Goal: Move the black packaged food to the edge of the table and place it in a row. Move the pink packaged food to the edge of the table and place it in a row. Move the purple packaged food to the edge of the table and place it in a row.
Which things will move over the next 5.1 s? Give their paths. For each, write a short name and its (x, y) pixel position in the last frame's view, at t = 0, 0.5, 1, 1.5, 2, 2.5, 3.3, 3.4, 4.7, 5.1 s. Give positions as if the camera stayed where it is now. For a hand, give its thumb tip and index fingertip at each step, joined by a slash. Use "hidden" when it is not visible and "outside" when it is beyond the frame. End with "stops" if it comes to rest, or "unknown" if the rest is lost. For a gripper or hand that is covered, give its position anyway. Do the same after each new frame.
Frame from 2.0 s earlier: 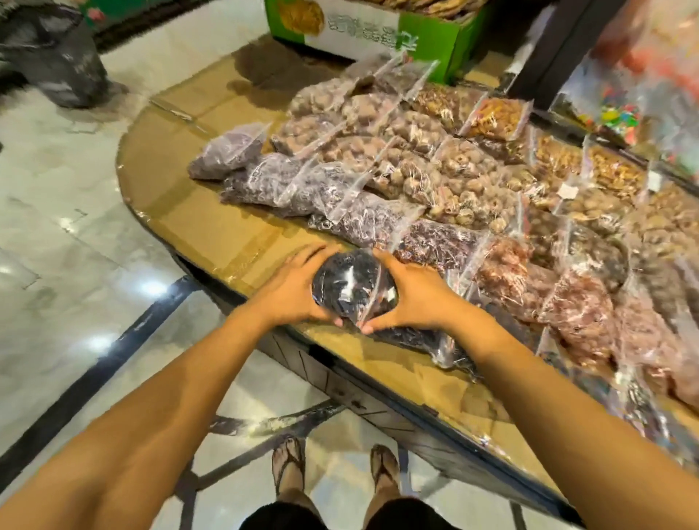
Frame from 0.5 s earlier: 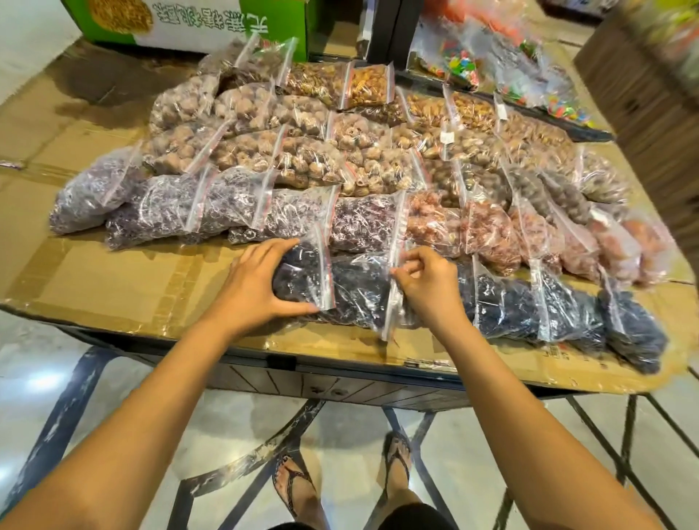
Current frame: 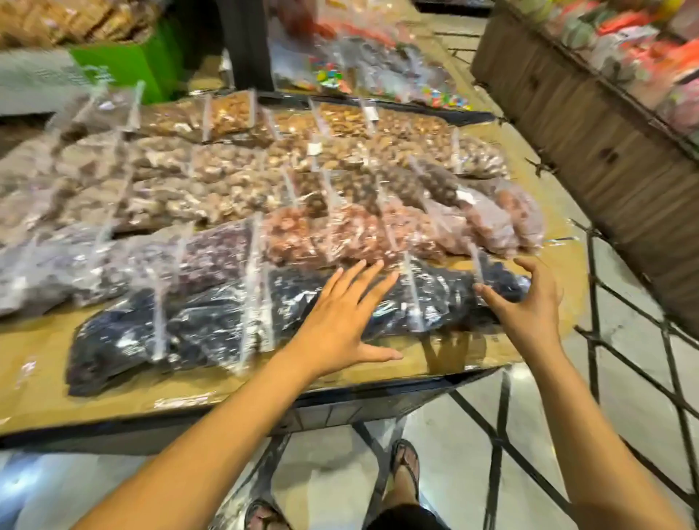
bag of pink dried fruit: (522, 215) (522, 215) (522, 215) (526, 211) (522, 217) (530, 214) (556, 203) (556, 203) hidden hidden
bag of pink dried fruit with label: (488, 222) (488, 222) (488, 222) (495, 214) (480, 230) (484, 228) (484, 224) (477, 234) (482, 223) (482, 223)
bag of purple dried fruit: (213, 254) (213, 254) (213, 254) hidden hidden hidden hidden hidden (236, 237) (231, 227)
left hand: (410, 352)/(401, 269) (454, 322)/(442, 262) (498, 264)/(457, 232) (542, 219)/(508, 158) (525, 237)/(483, 200) (523, 239)/(483, 188) (443, 227)/(418, 200) (435, 222)/(406, 194) (259, 250)/(228, 216) (249, 226)/(218, 210)
right hand: (477, 289)/(512, 264) (504, 324)/(490, 270) (508, 329)/(487, 265) (542, 235)/(540, 198) (542, 239)/(518, 204) (544, 239)/(510, 196) (503, 236)/(466, 188) (493, 244)/(456, 196) (277, 264)/(267, 202) (270, 262)/(261, 206)

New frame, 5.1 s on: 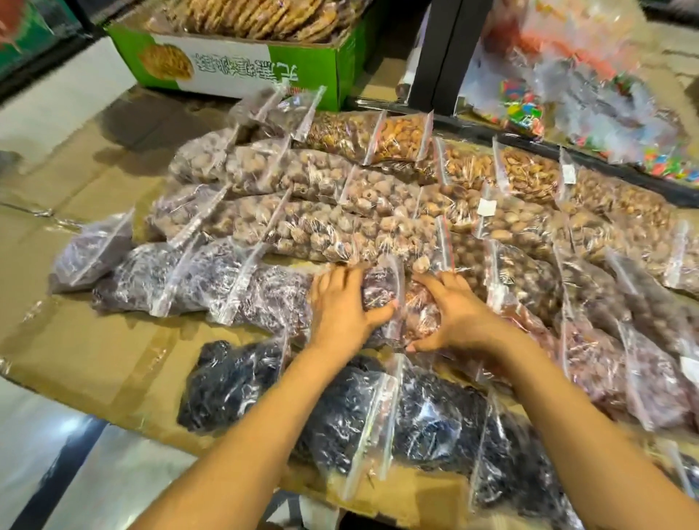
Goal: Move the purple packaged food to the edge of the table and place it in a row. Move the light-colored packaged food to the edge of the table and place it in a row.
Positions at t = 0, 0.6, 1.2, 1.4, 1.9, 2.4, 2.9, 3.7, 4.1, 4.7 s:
bag of purple dried fruit: (93, 254) (93, 254) (93, 254) (93, 254) (67, 260) (138, 263) (138, 262) (142, 271) (165, 281) (149, 284)
bag of purple dried fruit: (142, 279) (142, 279) (142, 279) (142, 279) (153, 275) (179, 289) (164, 288) (184, 296) (204, 301) (195, 294)
bag of purple dried fruit: (210, 276) (222, 275) (233, 273) (257, 284) (202, 278) (240, 279) stops
bag of purple dried fruit: (275, 297) (267, 297) (289, 287) (307, 289) (324, 290) stops
left hand: (398, 304)/(365, 263) (213, 333)/(255, 244) (232, 299)/(247, 242) (253, 316)/(273, 252) (122, 287)/(133, 206) (79, 293)/(114, 216) (85, 290)/(110, 217) (92, 288)/(112, 236) (111, 316)/(123, 240) (167, 244)/(188, 178)
right hand: (406, 351)/(411, 270) (304, 288)/(341, 278) (343, 263)/(333, 274) (342, 272)/(345, 281) (199, 258)/(235, 239) (169, 244)/(196, 264) (163, 253)/(175, 249) (195, 256)/(210, 240) (193, 256)/(209, 250) (207, 239)/(223, 243)

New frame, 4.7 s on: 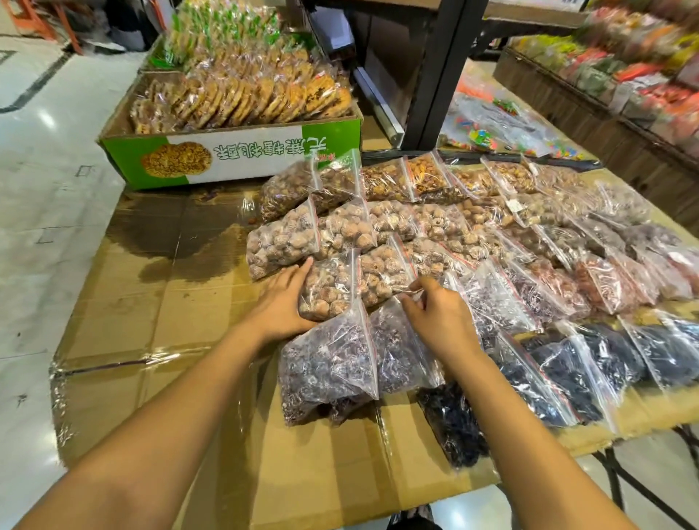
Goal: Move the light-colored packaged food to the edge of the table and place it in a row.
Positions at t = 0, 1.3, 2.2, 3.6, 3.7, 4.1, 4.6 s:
bag of light-colored round snacks: (328, 286) (307, 284) (307, 284) (351, 258) (366, 258) (354, 278) (354, 278)
bag of light-colored round snacks: (382, 273) (389, 270) (410, 257) (404, 258) (409, 254) (402, 257) hidden
bag of light-colored round snacks: (282, 240) (282, 240) (282, 240) (282, 240) (282, 240) (282, 240) (296, 234)
left hand: (330, 323)/(310, 257) (409, 253)/(393, 220) (422, 211)/(422, 213) (360, 286)/(342, 249) (371, 288)/(358, 247) (348, 245)/(325, 200) (305, 246)/(280, 225)
right hand: (402, 296)/(412, 294) (472, 264)/(484, 268) (492, 254)/(490, 254) (403, 265)/(427, 232) (403, 266)/(427, 233) (393, 232)/(407, 220) (371, 218)/(367, 222)

